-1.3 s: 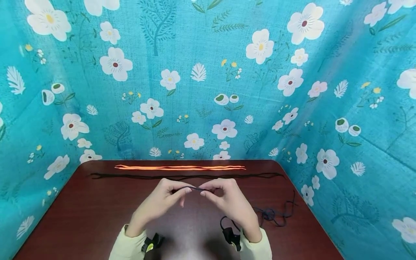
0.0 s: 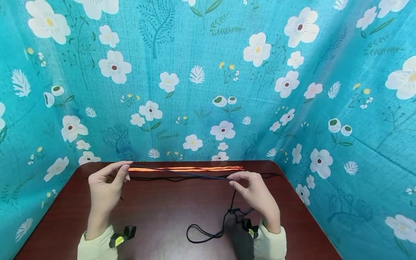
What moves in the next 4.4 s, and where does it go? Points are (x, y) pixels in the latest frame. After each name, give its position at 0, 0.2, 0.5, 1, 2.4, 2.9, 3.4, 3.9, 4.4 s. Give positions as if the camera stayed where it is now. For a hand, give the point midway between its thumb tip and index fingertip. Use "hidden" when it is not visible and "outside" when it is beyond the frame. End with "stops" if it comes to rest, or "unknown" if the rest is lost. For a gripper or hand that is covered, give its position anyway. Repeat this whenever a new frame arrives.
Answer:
navy blue shoelace: (218, 178) (215, 177) (210, 176) (204, 175) (188, 178) (185, 174) (184, 173) (186, 173) (185, 177)
navy blue shoelace: (218, 227) (218, 226) (226, 218) (239, 213) (236, 223) stops
left hand: (133, 165) (127, 165) (112, 162) (96, 162) (67, 169) (70, 164) (70, 169) (75, 168) (79, 175)
right hand: (232, 183) (236, 182) (242, 181) (256, 179) (292, 182) (300, 181) (302, 178) (299, 181) (294, 181)

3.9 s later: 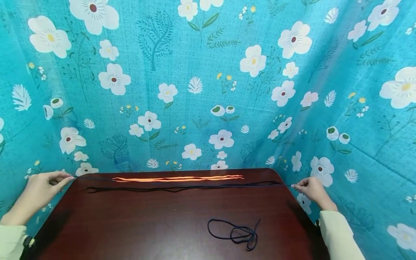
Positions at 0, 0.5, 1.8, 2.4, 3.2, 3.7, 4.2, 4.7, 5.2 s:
navy blue shoelace: (185, 183) (184, 186) (183, 191) (184, 189) (187, 190) (189, 195) stops
navy blue shoelace: (237, 233) (237, 233) (237, 233) (237, 233) (237, 233) (237, 233) (217, 232) (206, 225) (205, 217)
left hand: (73, 179) (76, 186) (83, 198) (85, 198) unknown
right hand: (299, 189) (293, 188) (289, 192) (288, 192) (286, 191) (245, 208) (225, 227) (208, 212) (207, 197)

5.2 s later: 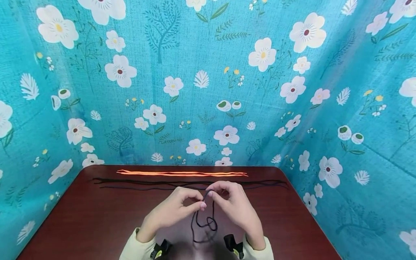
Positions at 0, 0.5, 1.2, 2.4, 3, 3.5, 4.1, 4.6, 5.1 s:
navy blue shoelace: (208, 213) (212, 203) (204, 187) (204, 185) (204, 183) (192, 179) (189, 182) (190, 179) (184, 183)
left hand: (208, 205) (189, 191) (165, 181) (158, 179) (144, 173) (110, 163) (90, 162) (95, 161) (71, 166)
right hand: (211, 193) (212, 196) (221, 192) (228, 192) (244, 188) (249, 188) (257, 195) stops

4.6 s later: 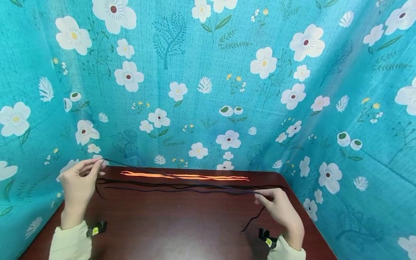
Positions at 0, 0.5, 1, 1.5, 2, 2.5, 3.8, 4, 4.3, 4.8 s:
navy blue shoelace: (192, 181) (186, 184) (183, 184) (184, 188) (187, 192) (189, 197) (189, 197) (190, 196) stops
left hand: (103, 160) (80, 164) (76, 173) (78, 177) (81, 183) (86, 188) (93, 193) (94, 193) (95, 191) (96, 190)
right hand: (258, 197) (259, 196) (279, 195) (289, 197) (296, 199) (299, 203) (293, 202) stops

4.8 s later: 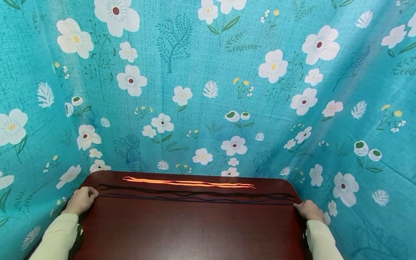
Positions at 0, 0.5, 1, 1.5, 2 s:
right hand: (302, 210) (302, 210) (294, 203) (288, 204) unknown

